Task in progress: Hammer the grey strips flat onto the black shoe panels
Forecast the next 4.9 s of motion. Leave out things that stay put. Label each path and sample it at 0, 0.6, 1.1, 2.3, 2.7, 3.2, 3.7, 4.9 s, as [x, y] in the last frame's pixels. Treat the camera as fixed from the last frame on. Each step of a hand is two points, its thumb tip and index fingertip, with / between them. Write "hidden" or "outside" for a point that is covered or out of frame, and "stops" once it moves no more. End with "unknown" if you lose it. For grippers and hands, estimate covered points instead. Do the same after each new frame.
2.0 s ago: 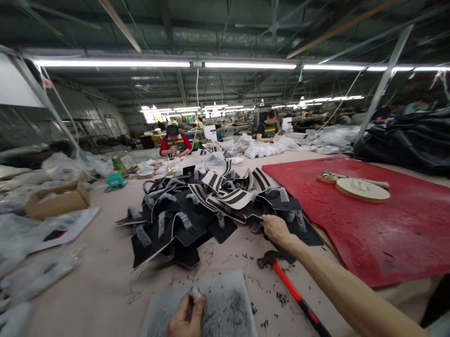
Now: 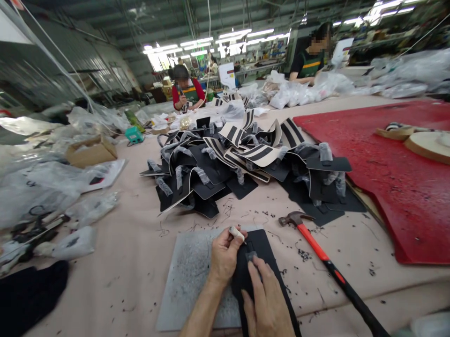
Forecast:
red and black claw hammer: [325, 259] [325, 259] [325, 259] [363, 216] [321, 244] [335, 260] stops
small white-wrapped punch tool: [238, 235] [243, 234] [245, 235] [250, 239] [250, 240] [248, 239] [210, 226] [248, 239]
black panel with grey strip: [259, 286] [262, 283] [264, 292] [264, 292] [264, 292] [271, 289] [278, 285] [266, 295]
left hand: [243, 234]/[242, 228] [247, 237]/[247, 232] [249, 241]/[252, 238] [249, 245]/[256, 244] [250, 246]/[257, 244] [252, 243]/[254, 240] [217, 226]/[215, 221] [253, 241]/[252, 238]
right hand: [250, 289]/[250, 264] [253, 288]/[248, 269] [273, 278]/[271, 253] [340, 237]/[333, 244] [322, 247]/[327, 259] unknown

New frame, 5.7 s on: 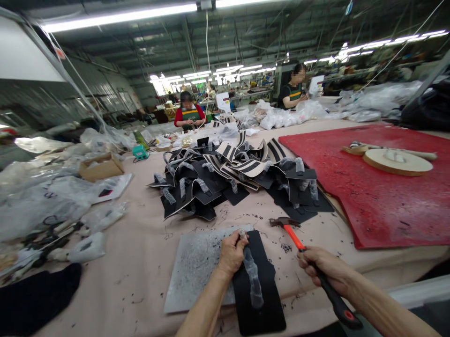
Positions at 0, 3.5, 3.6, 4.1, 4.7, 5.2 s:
small white-wrapped punch tool: [242, 235] [230, 227] [223, 230] [229, 231] [236, 230] [242, 230]
black panel with grey strip: [301, 172] hidden [266, 237] [256, 274] stops
left hand: [245, 240]/[249, 238] [235, 229]/[235, 232] [228, 228]/[228, 230] [235, 231]/[236, 231] [239, 230]/[239, 228] [246, 231]/[246, 229]

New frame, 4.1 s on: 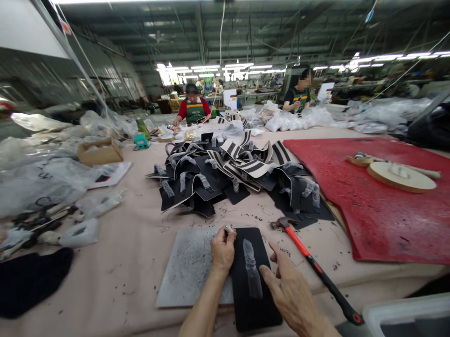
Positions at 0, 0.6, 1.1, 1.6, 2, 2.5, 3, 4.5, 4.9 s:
red and black claw hammer: [308, 256] [308, 256] [308, 256] [308, 256] [309, 260] [295, 245] [303, 245] [307, 255] [307, 255]
small white-wrapped punch tool: [229, 230] [235, 230] [242, 230] [244, 232] [247, 232] [247, 236] [248, 233] [229, 226] [237, 230]
left hand: [234, 231]/[235, 231] [239, 230]/[239, 228] [246, 232]/[246, 230] [247, 236]/[250, 233] [248, 238]/[253, 237] [248, 239]/[253, 239] [248, 239]/[254, 239] [234, 227]/[232, 223] [240, 231]/[239, 229]
right hand: [265, 267]/[267, 246] [248, 273]/[246, 260] [249, 272]/[246, 260] [277, 259]/[278, 245] [303, 261]/[306, 266] [292, 243]/[301, 253] [301, 252]/[306, 260] [249, 259]/[250, 244] [241, 265]/[245, 257]

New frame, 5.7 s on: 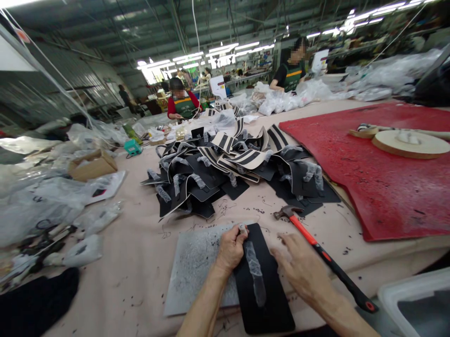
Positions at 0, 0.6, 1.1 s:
red and black claw hammer: [314, 243] [303, 230] [319, 199]
right hand: [277, 249]/[277, 238] [301, 235]/[306, 249] [304, 221]/[307, 231]

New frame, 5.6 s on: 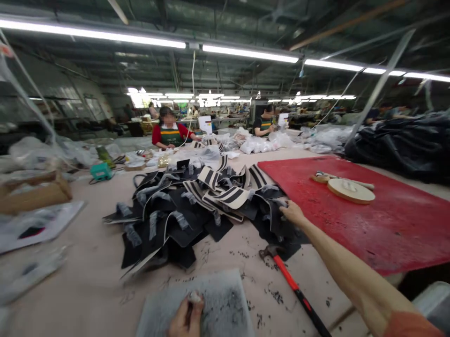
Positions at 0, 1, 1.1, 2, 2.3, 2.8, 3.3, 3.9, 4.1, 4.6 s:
red and black claw hammer: [292, 286] [292, 286] [292, 286] [292, 286] [296, 287] [282, 271] [274, 291] [294, 290] stops
small white-wrapped punch tool: hidden [209, 272] [214, 271] [225, 278] [228, 277] [229, 277] [230, 278] [228, 278] [225, 279] [191, 270]
black panel with grey strip: [280, 215] outside outside outside outside outside outside outside outside [251, 336]
right hand: [280, 200]/[283, 200] [233, 323]/[236, 331] [233, 325]/[236, 333] [235, 327]/[237, 317] [291, 292]/[293, 284] [279, 283]/[283, 295] [280, 287]/[286, 297] [268, 312]/[253, 290] outside [250, 297]/[249, 284]

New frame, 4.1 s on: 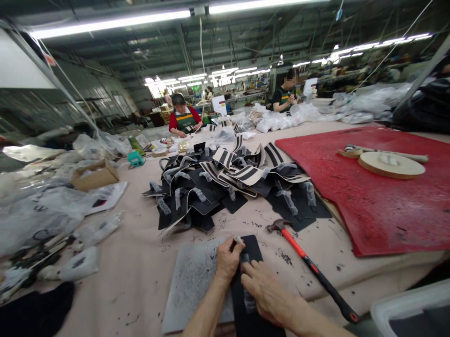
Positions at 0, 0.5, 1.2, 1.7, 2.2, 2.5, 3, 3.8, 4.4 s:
red and black claw hammer: [304, 256] [304, 256] [304, 256] [304, 256] [304, 256] [304, 256] [304, 259] [315, 222] [299, 240]
small white-wrapped punch tool: [238, 242] [208, 231] [241, 239] [244, 241] [243, 240] [244, 240] stops
left hand: [241, 242]/[242, 242] [212, 231]/[212, 230] [245, 240]/[245, 239] [246, 242]/[249, 241] [246, 240]/[247, 239] [248, 243]/[250, 242] [249, 246]/[254, 245] stops
right hand: [257, 292]/[241, 284] [258, 255]/[259, 246] [252, 268]/[250, 266] [253, 268]/[251, 268] [253, 267]/[252, 268] [252, 268]/[251, 266] [307, 265]/[307, 266] [303, 237]/[305, 246] [294, 248]/[296, 258]

